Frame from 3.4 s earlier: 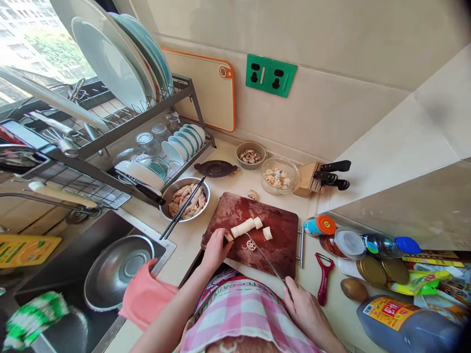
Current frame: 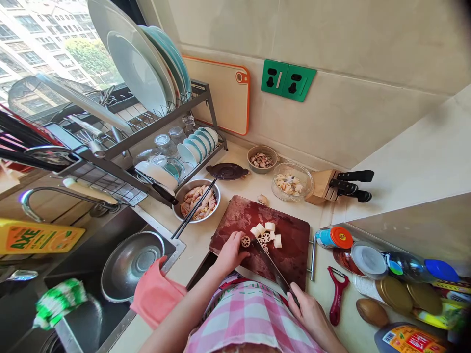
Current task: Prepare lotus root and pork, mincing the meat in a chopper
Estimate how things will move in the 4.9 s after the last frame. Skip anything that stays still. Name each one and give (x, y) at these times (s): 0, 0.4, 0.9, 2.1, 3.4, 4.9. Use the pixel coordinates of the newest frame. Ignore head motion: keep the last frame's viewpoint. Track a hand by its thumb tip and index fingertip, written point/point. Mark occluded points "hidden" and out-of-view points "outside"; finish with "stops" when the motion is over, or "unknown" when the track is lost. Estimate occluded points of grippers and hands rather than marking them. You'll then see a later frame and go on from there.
cleaver with black handle: (272, 266) (263, 264) (287, 259) (266, 256) (253, 207) (272, 214)
left hand: (243, 251)/(245, 239) (240, 249)/(239, 249) (250, 235)/(260, 229) (241, 244)/(240, 242) (236, 227)/(234, 227) (263, 230)/(264, 231)
right hand: (288, 292)/(287, 297) (276, 282)/(274, 286) (296, 289)/(293, 285) (278, 284)/(276, 287) (261, 224)/(260, 226) (285, 231)/(284, 234)

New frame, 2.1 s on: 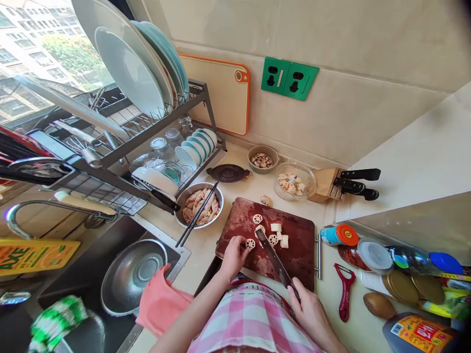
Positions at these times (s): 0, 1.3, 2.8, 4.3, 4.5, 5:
cleaver with black handle: (274, 258) (258, 209) (277, 215) (312, 237) (316, 242) (296, 235)
peeled lotus root: (265, 235) (265, 235) (276, 236) (283, 235) stops
left hand: (248, 248)/(247, 245) (241, 231)/(240, 231) (269, 232)/(271, 232) (295, 239)/(305, 238) (297, 245)/(296, 240) (280, 234)/(280, 222)
right hand: (289, 286)/(286, 288) (268, 226)/(266, 228) (291, 231)/(290, 234) (319, 263)/(312, 264) (321, 268)/(313, 269) (303, 262)/(301, 258)

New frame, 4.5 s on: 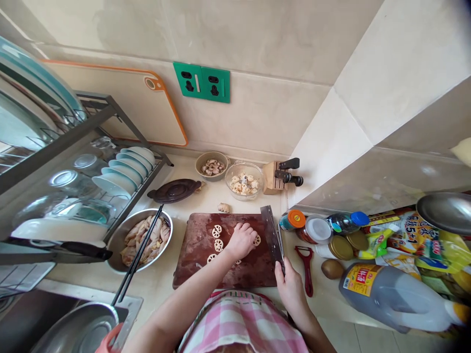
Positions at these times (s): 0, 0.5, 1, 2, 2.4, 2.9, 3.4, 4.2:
cleaver with black handle: (272, 236) (256, 235) (250, 233) (237, 211) (265, 225) (264, 248) (255, 240) (270, 180)
peeled lotus root: (237, 242) (236, 242) (233, 248) (233, 239) (233, 243) (237, 241) (226, 243) (220, 243)
left hand: (258, 245)/(256, 239) (240, 239)/(238, 227) (234, 230)/(246, 224) (237, 231)/(237, 231) (220, 236)/(222, 228) (253, 259)/(255, 227) (248, 226)/(253, 220) (240, 168)/(242, 168)
right hand: (278, 261)/(275, 262) (264, 259)/(264, 255) (258, 257)/(257, 256) (248, 226)/(249, 229) (273, 247)/(274, 252) (267, 265)/(269, 270) (256, 256)/(258, 261) (270, 198)/(273, 205)

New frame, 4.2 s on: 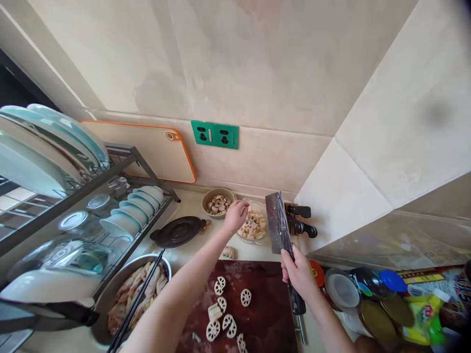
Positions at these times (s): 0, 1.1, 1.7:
cleaver with black handle: (279, 227) (245, 322) (271, 243)
peeled lotus root: (223, 316) (236, 318) (250, 228)
left hand: (247, 210)/(249, 210) (248, 333)/(247, 302) (250, 213)/(252, 212)
right hand: (281, 251)/(285, 260) outside (272, 263)/(277, 274)

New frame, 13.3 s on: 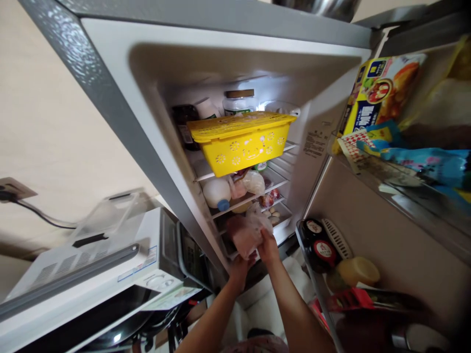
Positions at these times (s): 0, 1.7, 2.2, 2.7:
large pork piece in plastic bag: (248, 233) hidden (213, 305) (220, 295)

